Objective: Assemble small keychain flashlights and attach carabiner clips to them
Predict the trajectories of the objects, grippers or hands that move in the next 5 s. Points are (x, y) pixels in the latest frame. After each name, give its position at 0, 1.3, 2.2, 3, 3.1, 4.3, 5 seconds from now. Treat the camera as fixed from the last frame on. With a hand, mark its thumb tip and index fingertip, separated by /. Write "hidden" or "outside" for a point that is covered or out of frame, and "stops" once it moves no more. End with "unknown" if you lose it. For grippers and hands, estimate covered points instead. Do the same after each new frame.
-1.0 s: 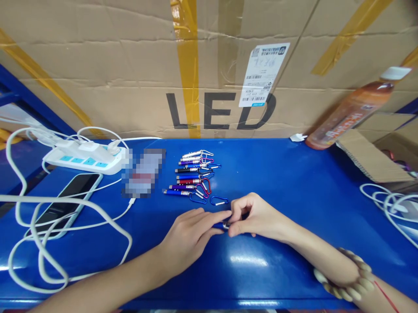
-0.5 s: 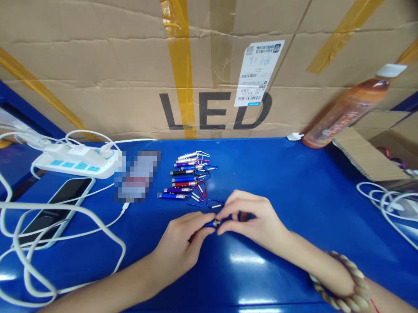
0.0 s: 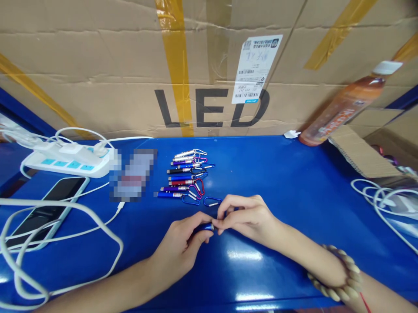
left hand: (209, 227)/(217, 233) (207, 223)/(209, 225) (205, 223)/(217, 225) (214, 234)/(224, 240) (215, 233)/(225, 237) (201, 219)/(208, 227) (208, 224)/(211, 235)
right hand: (220, 225)/(218, 233) (213, 227)/(218, 226) (212, 230)/(212, 210) (223, 234)/(222, 239) (224, 233)/(222, 238) (203, 230)/(224, 228) (215, 246)/(224, 229)

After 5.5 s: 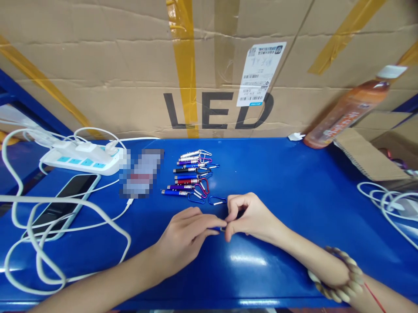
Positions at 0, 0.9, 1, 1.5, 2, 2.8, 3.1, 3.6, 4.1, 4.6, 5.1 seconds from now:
blue keychain flashlight with metal ring: (216, 229) (212, 229) (212, 230) (211, 222) (210, 220) (211, 217) (209, 219) (203, 218) (204, 216) (209, 224) (212, 226)
left hand: (214, 224)/(224, 227) (216, 229)/(219, 238) (217, 229)/(220, 236) (212, 219)/(216, 225) (214, 221)/(218, 221) (215, 220)/(226, 210) (213, 221)/(224, 212) (206, 217)/(216, 212) (207, 217)/(218, 211) (212, 224)/(216, 229) (210, 222)/(217, 229)
right hand: (219, 244)/(235, 226) (225, 228)/(226, 235) (222, 230)/(227, 236) (218, 224)/(227, 227) (222, 227)/(230, 223) (217, 219)/(224, 219) (216, 218)/(225, 219) (214, 214)/(209, 205) (211, 216)/(213, 216) (216, 225)/(222, 228) (210, 228)/(231, 231)

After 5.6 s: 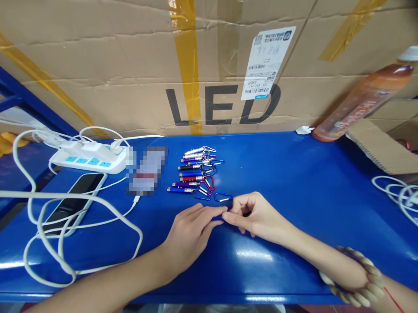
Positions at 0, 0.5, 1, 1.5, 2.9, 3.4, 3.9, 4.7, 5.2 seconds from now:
left hand: (218, 216)/(225, 216) (218, 214)/(228, 205) (221, 215)/(230, 212) (223, 222)/(231, 222) (221, 218)/(236, 217) (216, 212)/(226, 207) (218, 216)/(228, 219) (214, 217)/(222, 222) (221, 214)/(226, 211)
right hand: (216, 222)/(238, 223) (225, 216)/(221, 208) (226, 217)/(230, 220) (226, 223)/(234, 227) (222, 231)/(236, 225) (229, 220)/(221, 214) (228, 220)/(229, 221) (220, 220)/(238, 225) (221, 220)/(237, 220)

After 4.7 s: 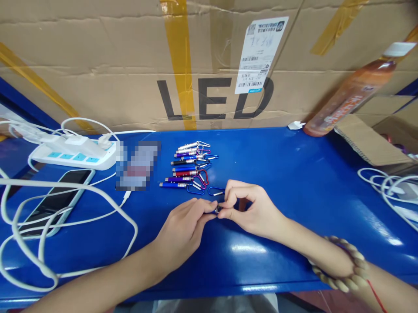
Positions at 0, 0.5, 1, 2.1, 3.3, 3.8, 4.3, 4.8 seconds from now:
left hand: (207, 210)/(215, 215) (214, 206)/(219, 203) (216, 208)/(225, 202) (212, 205)/(213, 221) (214, 210)/(223, 220) (215, 209)/(223, 206) (214, 206)/(221, 203) (209, 204)/(218, 198)
right hand: (213, 212)/(231, 217) (213, 213)/(230, 212) (217, 216)/(230, 212) (223, 208)/(216, 203) (227, 208)/(228, 217) (215, 210)/(232, 216) (213, 210)/(230, 212) (218, 206)/(220, 195)

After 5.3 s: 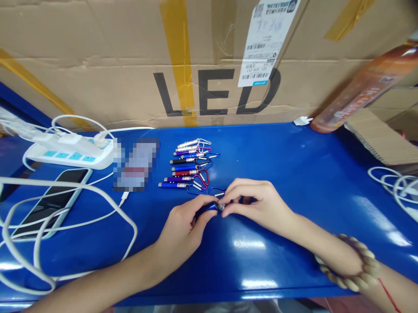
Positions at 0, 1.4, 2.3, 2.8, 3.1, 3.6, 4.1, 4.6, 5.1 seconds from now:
blue keychain flashlight with metal ring: (210, 208) (210, 207) (209, 210) (209, 213) (211, 216) (211, 215) (208, 212) (208, 211) (216, 229)
left hand: (213, 208)/(223, 205) (214, 210)/(222, 199) (211, 211)/(223, 206) (209, 213)/(213, 219) (210, 214)/(213, 223) (211, 213)/(217, 220) (210, 211)/(217, 214) (215, 212)/(220, 208) (219, 228)/(225, 237)
right hand: (219, 212)/(219, 207) (222, 202)/(219, 199) (217, 215)/(220, 213) (221, 210)/(221, 221) (223, 213)/(223, 222) (218, 216)/(226, 223) (215, 215)/(223, 215) (216, 211)/(223, 212) (223, 238)/(239, 224)

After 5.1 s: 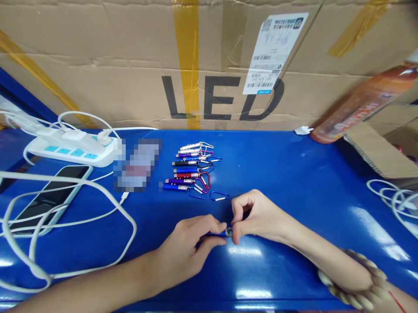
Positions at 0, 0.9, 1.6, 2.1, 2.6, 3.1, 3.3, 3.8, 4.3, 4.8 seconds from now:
blue keychain flashlight with metal ring: (217, 234) (212, 220) (215, 226) (214, 220) (211, 212) (208, 215) (209, 217) (207, 212) (210, 210) (214, 216)
left hand: (220, 232)/(226, 242) (218, 219)/(227, 225) (218, 227)/(220, 235) (214, 217)/(225, 217) (212, 212)/(222, 210) (215, 218)/(226, 213) (217, 218)/(228, 215) (217, 211)/(223, 216) (216, 208)/(221, 218) (214, 214)/(216, 233)
right hand: (225, 244)/(241, 229) (229, 220)/(227, 227) (227, 225)/(233, 233) (213, 220)/(235, 230) (222, 203)/(221, 225) (223, 201)/(211, 202) (222, 202)/(210, 203) (228, 215)/(214, 210) (231, 214)/(216, 211) (226, 221)/(220, 220)

